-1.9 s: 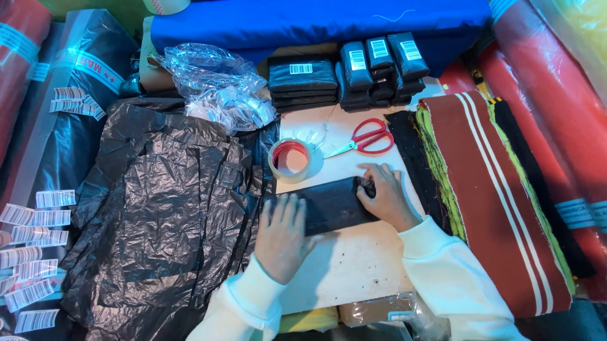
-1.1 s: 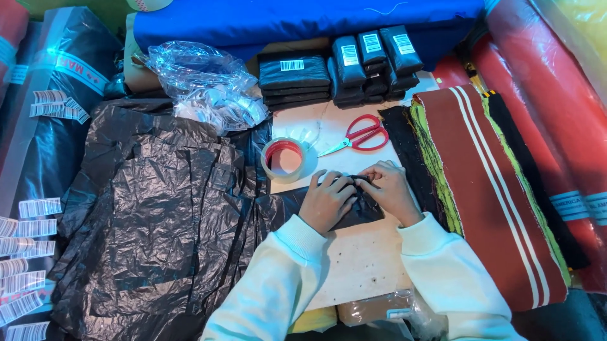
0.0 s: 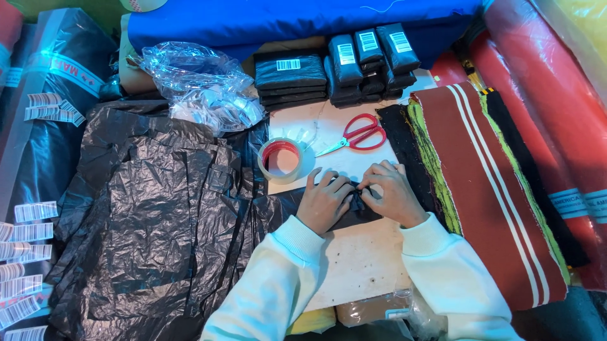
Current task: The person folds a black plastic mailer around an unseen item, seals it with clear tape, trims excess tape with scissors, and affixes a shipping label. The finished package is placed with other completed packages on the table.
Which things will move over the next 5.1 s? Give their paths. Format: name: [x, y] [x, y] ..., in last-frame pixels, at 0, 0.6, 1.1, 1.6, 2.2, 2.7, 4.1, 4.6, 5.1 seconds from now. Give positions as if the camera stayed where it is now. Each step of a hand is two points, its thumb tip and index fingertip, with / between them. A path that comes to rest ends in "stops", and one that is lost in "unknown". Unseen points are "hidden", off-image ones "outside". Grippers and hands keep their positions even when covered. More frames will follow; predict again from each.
left hand: [352, 194]/[347, 191] [357, 202]/[355, 191] [358, 205]/[355, 196] [364, 209]/[356, 198] [357, 201]/[355, 197] [364, 213]/[357, 204] [362, 209]/[357, 209] stops
right hand: [363, 186]/[362, 191] [376, 195]/[375, 195] [382, 211]/[361, 187] [380, 216]/[380, 209] [374, 201]/[374, 205] [368, 199]/[369, 201] [367, 202]/[363, 189] [368, 196]/[367, 186] [368, 191]/[367, 192]

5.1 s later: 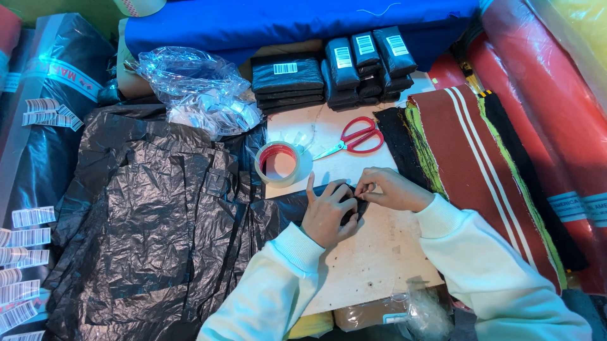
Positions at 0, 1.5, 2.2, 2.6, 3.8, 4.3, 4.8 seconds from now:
black plastic mailer package: [311, 209] [311, 209] [311, 210] [311, 215] [334, 185] stops
left hand: [355, 213]/[351, 213] [355, 212]/[351, 214] [359, 214]/[351, 213] [355, 229]/[353, 214] [339, 224]/[344, 214] [330, 233]/[326, 233] [326, 237]/[323, 237]
right hand: [361, 195]/[360, 197] [365, 184]/[367, 190] [352, 189]/[340, 181] [345, 195]/[337, 191] [360, 214]/[357, 200] [351, 223]/[346, 220] [341, 241]/[340, 233]

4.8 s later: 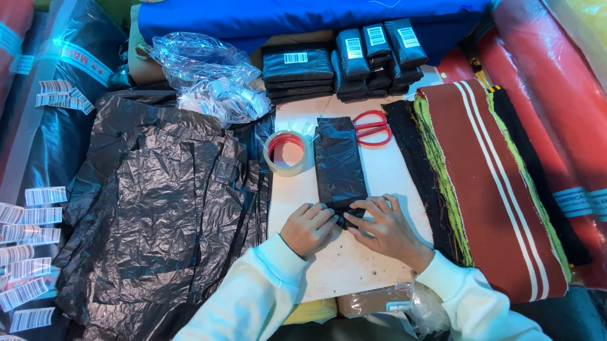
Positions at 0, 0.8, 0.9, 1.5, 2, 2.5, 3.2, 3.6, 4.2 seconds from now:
left hand: [333, 224]/[329, 224] [338, 223]/[334, 225] [340, 222]/[336, 226] [343, 220]/[337, 220] [339, 218]/[338, 214] [340, 220]/[338, 208] [338, 223]/[340, 210] [343, 221]/[342, 212] [341, 225]/[336, 222]
right hand: [348, 228]/[346, 221] [349, 232]/[346, 225] [350, 231]/[345, 225] [356, 217]/[356, 215] [357, 214]/[357, 206] [358, 212]/[360, 206] [357, 217]/[358, 211] [356, 216]/[357, 212] [355, 215]/[353, 219]

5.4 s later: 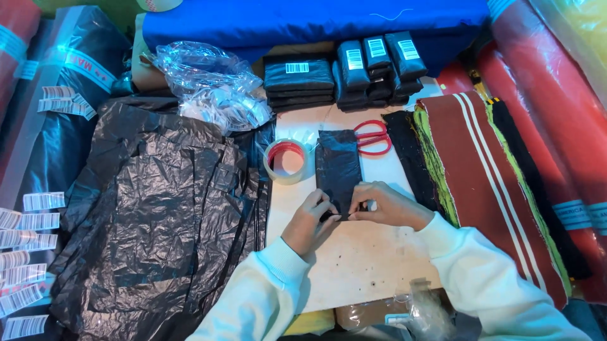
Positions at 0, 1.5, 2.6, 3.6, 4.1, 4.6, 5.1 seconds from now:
left hand: [338, 213]/[333, 214] [335, 216]/[326, 212] [324, 201]/[323, 203] [372, 242]/[353, 211] [369, 238]/[353, 208] stops
right hand: [349, 218]/[352, 217] [349, 212]/[352, 213] [354, 210]/[356, 212] [354, 208]/[354, 204] [351, 208]/[352, 208] [347, 205]/[352, 198] [344, 205]/[352, 198]

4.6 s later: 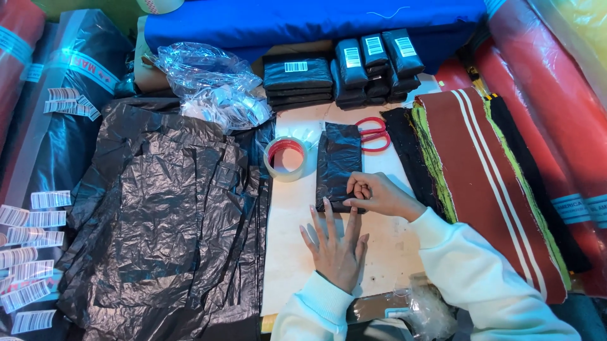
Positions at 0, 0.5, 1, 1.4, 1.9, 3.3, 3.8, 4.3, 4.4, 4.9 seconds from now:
red-handled scissors: [363, 138] [363, 138] [363, 138] [365, 139] [367, 157] [325, 177] [325, 178] [356, 154] [372, 146] [472, 166]
right hand: [345, 202]/[349, 195] [343, 203]/[350, 195] [353, 181]/[351, 182] [369, 140]/[371, 125] [366, 170]/[364, 169] [319, 178]/[324, 196] [319, 183]/[326, 197] [357, 165]/[364, 147] [371, 160]/[389, 141] [470, 184]/[490, 167]

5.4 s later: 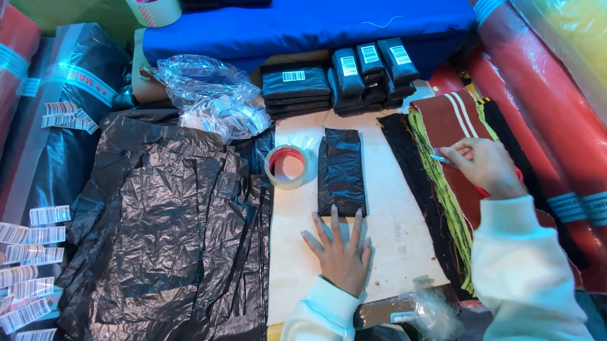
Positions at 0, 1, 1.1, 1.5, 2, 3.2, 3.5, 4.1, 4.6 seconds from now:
right hand: [441, 149]/[452, 156] [437, 152]/[445, 135] [439, 151]/[446, 133] [432, 151]/[440, 136] [367, 191]/[365, 189] [342, 203]/[338, 195] [341, 204]/[337, 196] [339, 209]/[349, 191] [337, 203]/[349, 191]

